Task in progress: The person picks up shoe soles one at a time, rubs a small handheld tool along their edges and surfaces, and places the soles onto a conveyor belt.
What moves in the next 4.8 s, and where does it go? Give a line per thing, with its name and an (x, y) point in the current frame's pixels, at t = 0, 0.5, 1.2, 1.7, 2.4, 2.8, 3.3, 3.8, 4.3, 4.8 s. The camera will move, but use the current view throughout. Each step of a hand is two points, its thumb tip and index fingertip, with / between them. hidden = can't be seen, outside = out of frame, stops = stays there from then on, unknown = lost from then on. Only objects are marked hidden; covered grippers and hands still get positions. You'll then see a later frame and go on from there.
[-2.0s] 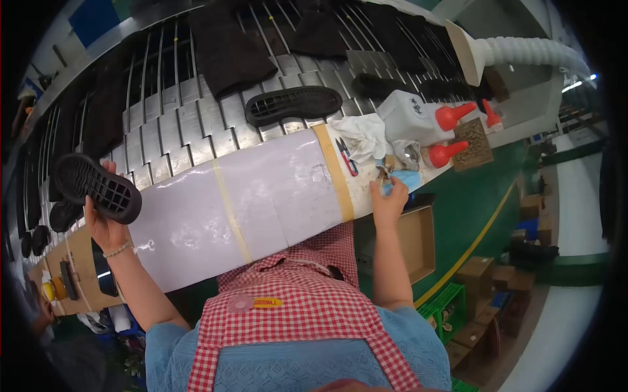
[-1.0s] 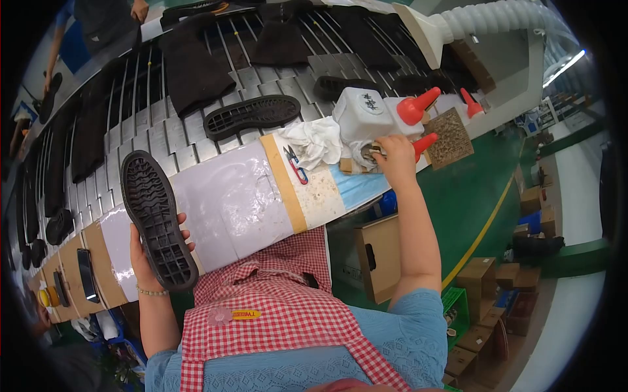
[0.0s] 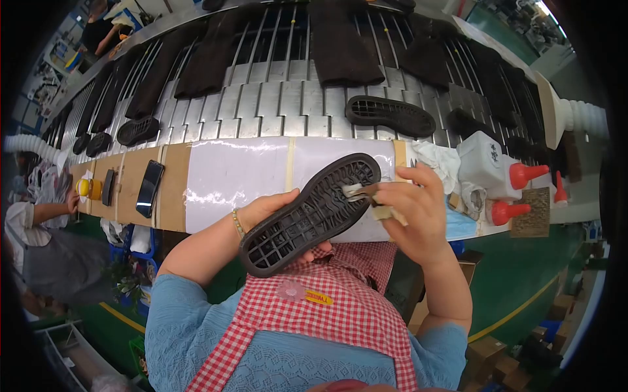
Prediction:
black rubber shoe sole: (309, 215) (301, 221) (298, 220) (314, 197) (303, 153) (274, 128) (270, 131) (262, 176) (282, 187) (281, 187)
small metal clip tool with pad: (365, 193) (329, 194) (344, 173) (358, 135) (331, 161) (314, 192) (352, 151) (338, 140) (314, 135) (310, 172)
left hand: (300, 190)/(333, 213) (295, 190)/(329, 218) (295, 194)/(325, 226) (302, 176)/(332, 201) (294, 154)/(308, 153) (278, 144)/(281, 128) (293, 160)/(290, 142) (234, 171)/(271, 173) (270, 199)/(282, 188) (274, 202)/(282, 186)
right hand: (390, 211)/(384, 194) (346, 218)/(337, 213) (359, 193)/(348, 183) (363, 149)/(357, 131) (330, 169)/(341, 157) (317, 200)/(325, 189) (355, 153)/(358, 141) (341, 149)/(349, 131) (313, 141)/(321, 127) (308, 176)/(321, 166)

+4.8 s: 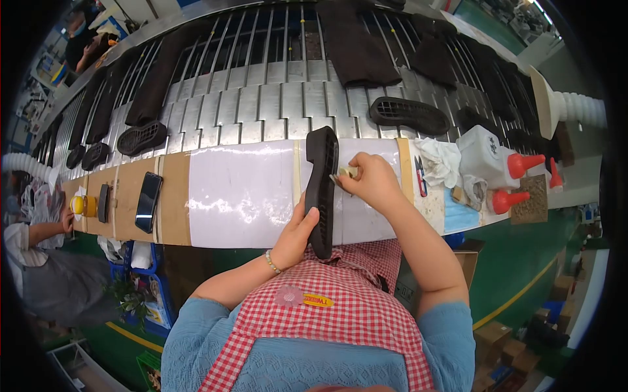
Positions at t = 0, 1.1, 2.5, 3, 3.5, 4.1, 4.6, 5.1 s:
black rubber shoe sole: (321, 191) (282, 131) (280, 107) stops
black rubber shoe sole: (141, 138) (141, 138) (141, 138) (141, 138) (141, 138) (150, 134) (176, 138) (246, 164)
small metal clip tool with pad: (344, 174) (371, 185) (301, 204) (307, 196) (307, 195) (301, 197) (469, 200) (479, 188)
left hand: (315, 208)/(315, 190) (259, 140)/(270, 128) (90, 195)/(93, 192) (229, 118)/(218, 76) (224, 97)/(198, 76) (148, 126)/(150, 127) (150, 143)/(184, 121) (211, 160)/(258, 156)
right hand: (344, 178)/(355, 168) (377, 194)/(383, 168) (307, 213)/(307, 189) (310, 203)/(312, 184) (310, 203)/(312, 185) (302, 203)/(303, 185) (467, 210)/(480, 191) (479, 196)/(486, 183)

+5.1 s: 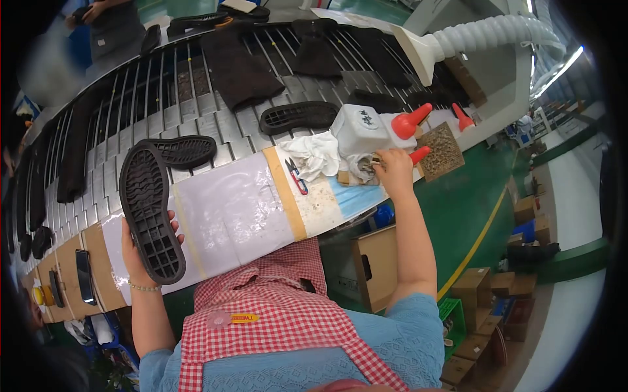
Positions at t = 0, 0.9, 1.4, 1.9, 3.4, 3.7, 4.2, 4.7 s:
black rubber shoe sole: (151, 212) (171, 229) (173, 230) (199, 244) (197, 238) (196, 220) (176, 204) (159, 190)
small metal clip tool with pad: (374, 160) (376, 163) (387, 169) (216, 211) (214, 174) (221, 169) (203, 226) (216, 243)
left hand: (124, 217)/(158, 202) (147, 224)/(179, 215) (149, 222)/(182, 214) (172, 223)/(215, 233) (175, 222)/(211, 232) (181, 220)/(207, 218) (167, 208)/(182, 197) (169, 231)/(170, 193)
right hand: (377, 167)/(379, 153) (383, 167)/(385, 151) (388, 170)/(393, 160) (251, 217)/(224, 204) (227, 181)/(215, 168) (224, 177)/(230, 160) (210, 232)/(208, 215) (216, 237)/(218, 239)

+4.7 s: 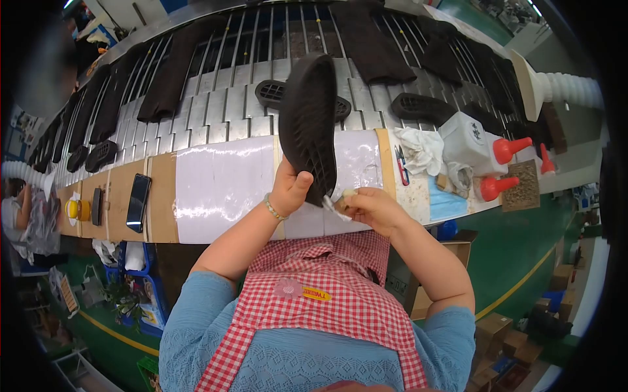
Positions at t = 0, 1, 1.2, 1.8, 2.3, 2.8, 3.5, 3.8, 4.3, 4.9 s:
black rubber shoe sole: (309, 130) (311, 192) (317, 193) (310, 187) (316, 184) (214, 128) (198, 128) (201, 124) stops
small metal clip tool with pad: (339, 203) (345, 137) (339, 137) (329, 198) (309, 207) (337, 184) (312, 201) (310, 201) (296, 196) (261, 174)
left hand: (309, 176)/(311, 138) (290, 191)/(319, 199) (298, 194)/(324, 199) (293, 195)/(316, 192) (281, 179)/(320, 186) (203, 134)/(212, 127) (183, 119)/(195, 117) (184, 118)/(197, 122) (170, 122)/(182, 126) (107, 147)/(110, 148)
right hand: (346, 198)/(340, 200) (348, 143)/(351, 127) (337, 143)/(344, 129) (329, 202)/(339, 192) (319, 214)/(312, 190) (342, 190)/(346, 168) (320, 204)/(322, 186) (316, 204)/(318, 187) (300, 198)/(303, 181) (265, 176)/(265, 166)

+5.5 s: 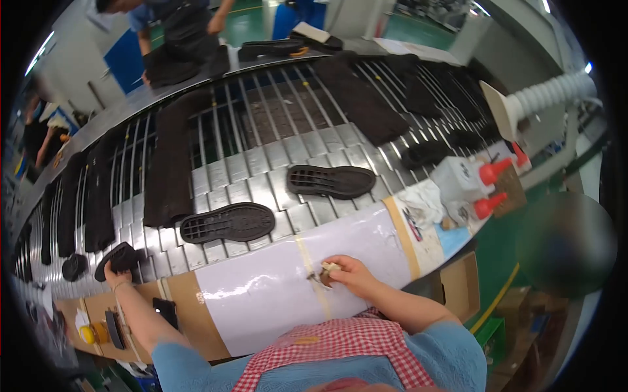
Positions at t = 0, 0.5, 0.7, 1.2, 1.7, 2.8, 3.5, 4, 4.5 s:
black rubber shoe sole: (118, 261) (183, 278) (266, 280) (348, 284) (357, 285) (367, 321) (369, 309) (361, 277) (334, 265)
small metal clip tool with pad: (324, 273) (385, 253) (457, 234) (476, 212) (471, 214) (387, 292) (396, 250) (375, 256) (363, 296)
left hand: (107, 259)/(111, 257) (161, 282)/(175, 246) (221, 272)/(254, 247) (297, 274)/(339, 264) (317, 274)/(350, 270) (350, 295)/(381, 310) (350, 285)/(375, 296) (345, 271)/(355, 265) (331, 270)/(319, 245)
right hand: (330, 273)/(322, 262) (391, 261)/(391, 239) (454, 242)/(461, 224) (477, 218)/(482, 206) (473, 218)/(478, 207) (405, 299)/(397, 298) (405, 254)/(401, 245) (380, 261)/(384, 247) (368, 300)/(372, 289)

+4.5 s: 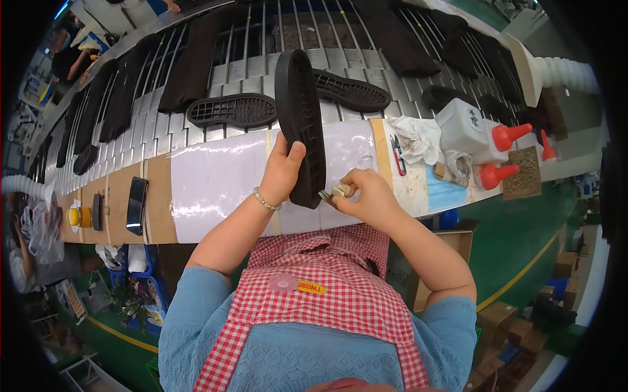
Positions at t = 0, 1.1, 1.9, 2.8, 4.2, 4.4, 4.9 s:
black rubber shoe sole: (301, 130) (300, 185) (307, 186) (295, 174) (144, 136) stops
small metal clip tool with pad: (335, 194) (344, 130) (332, 171) (287, 182) (283, 196) (283, 195) (276, 178)
left hand: (301, 142)/(301, 125) (272, 182)/(305, 189) (288, 193)/(315, 196) (265, 172)/(299, 174) (169, 140)/(156, 137) (188, 149)/(175, 141) (189, 148)/(183, 150)
right hand: (339, 200)/(347, 189) (346, 138)/(352, 121) (331, 177)/(341, 166) (299, 188)/(293, 163) (290, 197)/(286, 184) (288, 198)/(284, 179) (282, 193)/(287, 178)

